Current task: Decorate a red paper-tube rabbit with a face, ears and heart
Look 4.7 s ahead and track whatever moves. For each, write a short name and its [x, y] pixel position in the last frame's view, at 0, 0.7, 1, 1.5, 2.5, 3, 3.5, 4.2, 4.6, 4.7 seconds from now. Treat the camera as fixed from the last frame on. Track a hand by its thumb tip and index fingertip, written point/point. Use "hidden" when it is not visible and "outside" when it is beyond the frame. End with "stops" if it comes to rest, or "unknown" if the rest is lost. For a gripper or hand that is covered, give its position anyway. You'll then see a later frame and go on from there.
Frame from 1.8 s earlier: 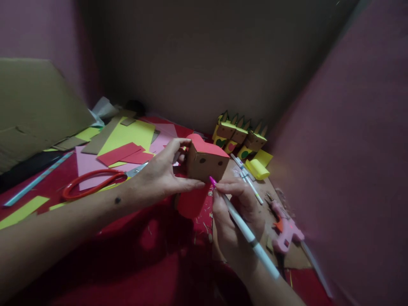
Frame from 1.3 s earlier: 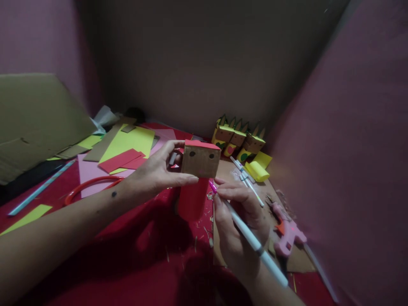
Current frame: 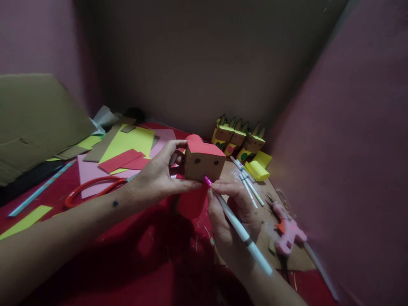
right hand: [210, 194]/[210, 192] [211, 198]/[210, 196] [211, 196]/[209, 193] [213, 195]/[213, 194] [211, 197]/[210, 193] [211, 198]/[210, 195] [213, 196]/[212, 196] [212, 198]/[209, 198] [209, 199]/[206, 200] [209, 199]/[206, 200]

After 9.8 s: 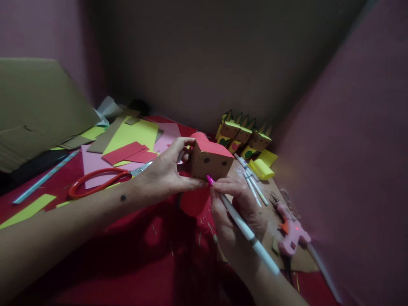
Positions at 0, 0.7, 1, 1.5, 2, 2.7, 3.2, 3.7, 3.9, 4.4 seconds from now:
red paper-tube rabbit with cardboard face: [207, 169] [207, 169] [207, 169] [207, 168] [203, 165] [187, 148] [179, 145] stops
white marker with pink tip: [243, 224] [242, 225] [244, 226] [243, 225] [251, 213] [234, 174] [221, 172] [219, 173] stops
white marker cap: hidden hidden hidden hidden [176, 150] [159, 138] [151, 136] stops
left hand: [209, 184]/[203, 147] [210, 184]/[202, 146] [206, 184]/[202, 145] [208, 183]/[202, 144] [206, 172]/[197, 139] [187, 151]/[180, 129] [185, 146]/[173, 127] [186, 148]/[172, 127] stops
right hand: [214, 192]/[212, 195] [213, 191]/[210, 193] [216, 192]/[213, 194] [214, 191]/[212, 194] [219, 185]/[221, 185] [205, 152]/[205, 155] [198, 152]/[196, 152] stops

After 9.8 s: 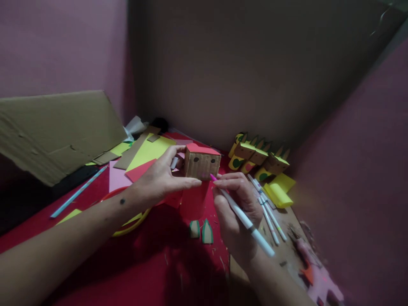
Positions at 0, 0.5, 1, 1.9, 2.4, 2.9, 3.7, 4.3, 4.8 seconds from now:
white marker with pink tip: [242, 215] [241, 214] [238, 215] [240, 215] [240, 216] [237, 214] [252, 223] [248, 218] [263, 220]
right hand: [219, 193]/[214, 192] [219, 192]/[214, 190] [217, 193]/[211, 192] [218, 192]/[212, 192] [217, 193]/[212, 191] [216, 192]/[210, 190] [225, 190]/[225, 188] [221, 190]/[220, 189] [230, 187]/[232, 185]

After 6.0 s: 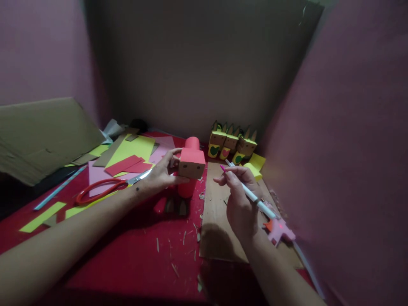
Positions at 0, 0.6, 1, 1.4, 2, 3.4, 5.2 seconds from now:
white marker with pink tip: [249, 193] [244, 191] [243, 196] [238, 193] [234, 190] [219, 203] [219, 179]
white marker cap: hidden hidden hidden hidden [177, 208] [186, 206] [217, 190]
left hand: [191, 180]/[185, 152] [188, 182]/[186, 162] [190, 184]/[189, 172] [173, 167]/[175, 157] [179, 213]/[187, 210] [193, 205]/[188, 215] [182, 186]/[178, 174]
right hand: [228, 172]/[226, 173] [224, 173]/[223, 173] [225, 182]/[221, 180] [221, 187]/[219, 184] [221, 189]/[221, 187] [197, 206]/[202, 205] [269, 224]/[280, 226]

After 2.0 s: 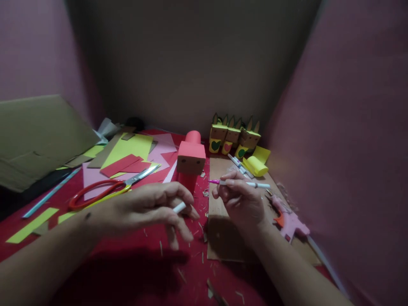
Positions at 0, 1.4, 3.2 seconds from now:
white marker with pink tip: [240, 184] [224, 199] [222, 174]
white marker cap: [179, 207] [189, 205] [221, 186]
left hand: [181, 213]/[190, 209] [196, 202]/[191, 214] [183, 183]/[178, 171]
right hand: [226, 183]/[226, 181] [201, 204]/[207, 202] [279, 218]/[290, 220]

